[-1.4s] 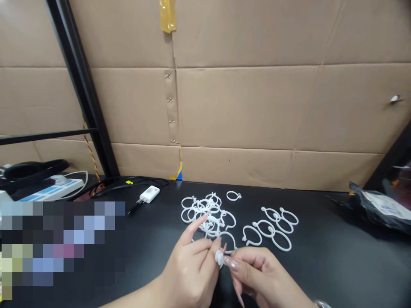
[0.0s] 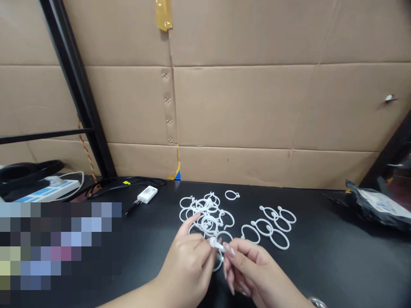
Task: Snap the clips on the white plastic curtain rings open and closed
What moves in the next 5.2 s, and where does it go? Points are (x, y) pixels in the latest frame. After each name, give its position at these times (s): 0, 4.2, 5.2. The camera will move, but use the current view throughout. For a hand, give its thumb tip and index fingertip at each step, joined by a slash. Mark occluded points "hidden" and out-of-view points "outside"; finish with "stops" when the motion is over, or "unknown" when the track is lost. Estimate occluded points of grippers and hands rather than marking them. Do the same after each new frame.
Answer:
white plastic curtain ring: (218, 246) (250, 269) (225, 247)
left hand: (211, 245)/(215, 267) (196, 251)/(211, 222) (226, 231)/(238, 250)
right hand: (226, 247)/(228, 271) (257, 293)/outside (228, 246)/(226, 268)

